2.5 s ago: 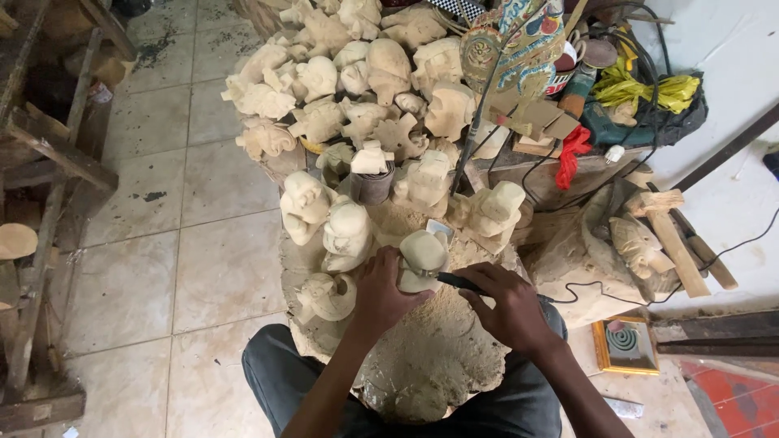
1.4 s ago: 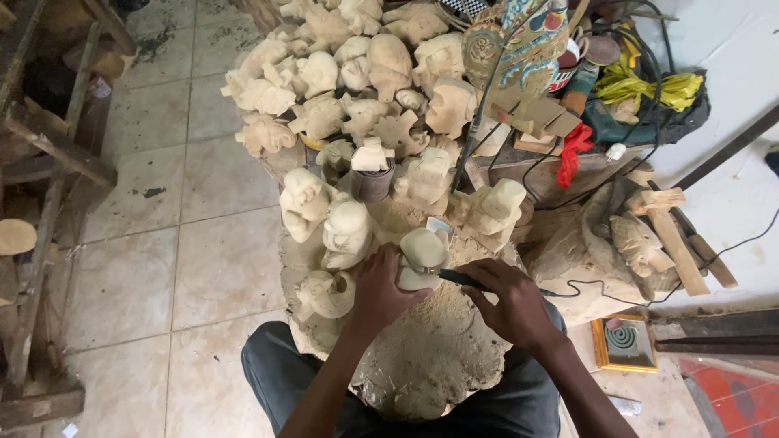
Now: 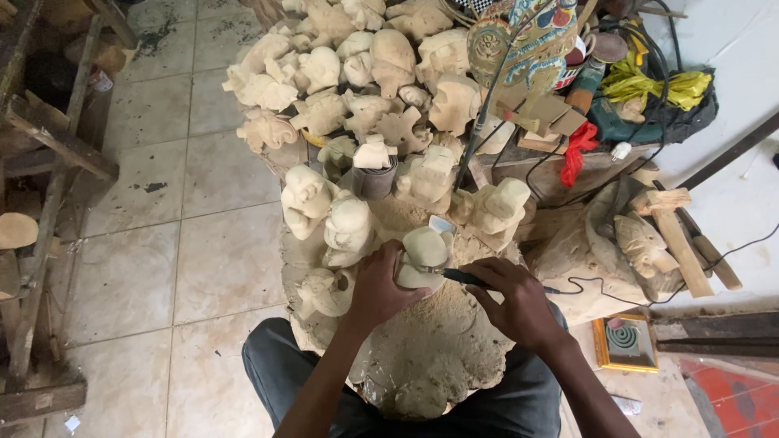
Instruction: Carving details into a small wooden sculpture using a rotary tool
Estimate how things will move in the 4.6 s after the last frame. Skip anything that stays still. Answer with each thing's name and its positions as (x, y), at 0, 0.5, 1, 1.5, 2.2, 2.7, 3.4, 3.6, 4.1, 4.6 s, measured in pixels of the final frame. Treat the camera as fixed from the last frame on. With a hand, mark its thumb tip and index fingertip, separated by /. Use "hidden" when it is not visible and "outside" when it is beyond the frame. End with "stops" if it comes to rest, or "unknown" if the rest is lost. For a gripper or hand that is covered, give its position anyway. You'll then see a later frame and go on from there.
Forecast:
left hand: (424, 292)/(403, 251) (422, 293)/(403, 249) (428, 293)/(402, 250) (436, 297)/(405, 245) (430, 297)/(404, 251) (424, 297)/(402, 250) (426, 297)/(403, 248) (429, 297)/(402, 256) (434, 305)/(406, 233) (433, 301)/(408, 239)

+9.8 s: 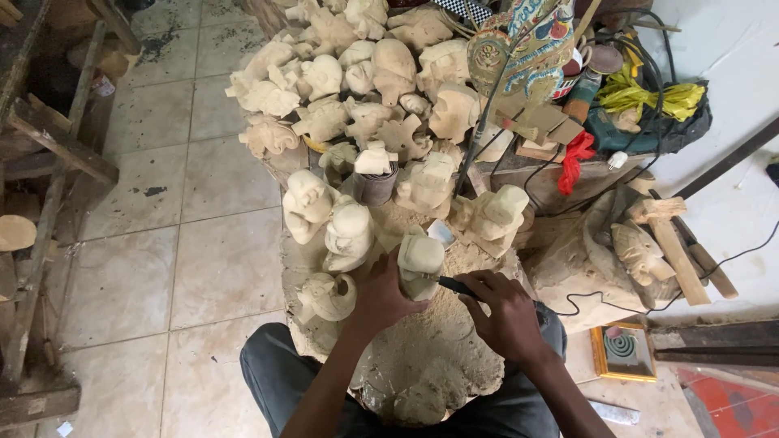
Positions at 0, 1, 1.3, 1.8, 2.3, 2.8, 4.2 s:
left hand: (431, 305)/(402, 243) (431, 304)/(402, 243) (431, 305)/(401, 243) (430, 312)/(401, 241) (422, 313)/(411, 228) (423, 309)/(408, 228) (424, 300)/(396, 230)

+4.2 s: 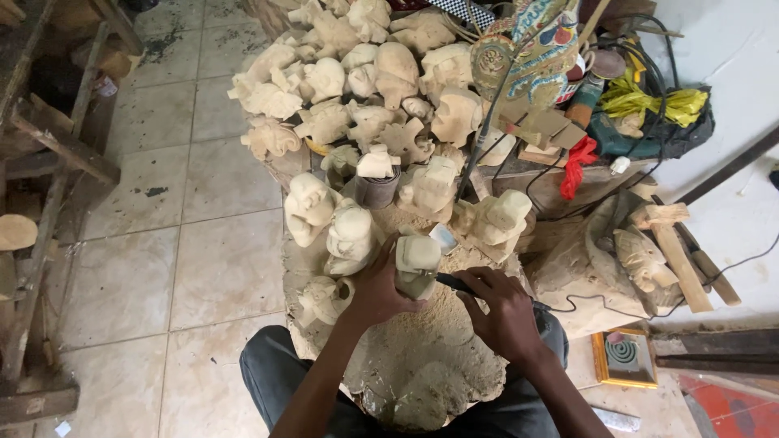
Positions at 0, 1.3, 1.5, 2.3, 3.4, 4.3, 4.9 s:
dark corded rotary tool: (458, 283) (458, 283) (458, 282) (461, 283) (463, 289) (476, 305) (478, 303)
right hand: (459, 292)/(455, 273) (455, 287)/(450, 272) (457, 287)/(452, 271) (461, 290)/(454, 275) (466, 305)/(458, 276) (487, 325)/(469, 289) (504, 329)/(481, 293)

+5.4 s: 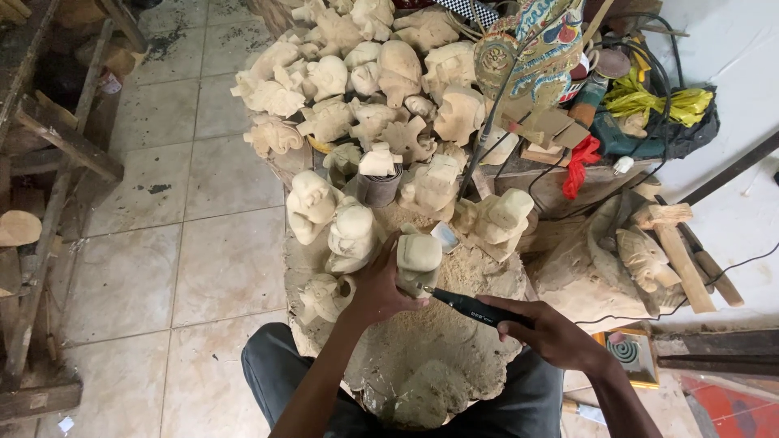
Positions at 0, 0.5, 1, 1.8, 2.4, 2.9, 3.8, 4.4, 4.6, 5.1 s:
dark corded rotary tool: (475, 309) (477, 299) (469, 290) (463, 288) (468, 282) (474, 274) (467, 282) (458, 280) (458, 279) (452, 284)
right hand: (499, 325)/(477, 299) (488, 315)/(477, 285) (470, 305)/(467, 278) (467, 301)/(464, 275) (474, 297)/(470, 268) (484, 283)/(474, 262) (476, 294)/(465, 269) (457, 292)/(454, 268) (457, 290)/(455, 269) (454, 294)/(452, 275)

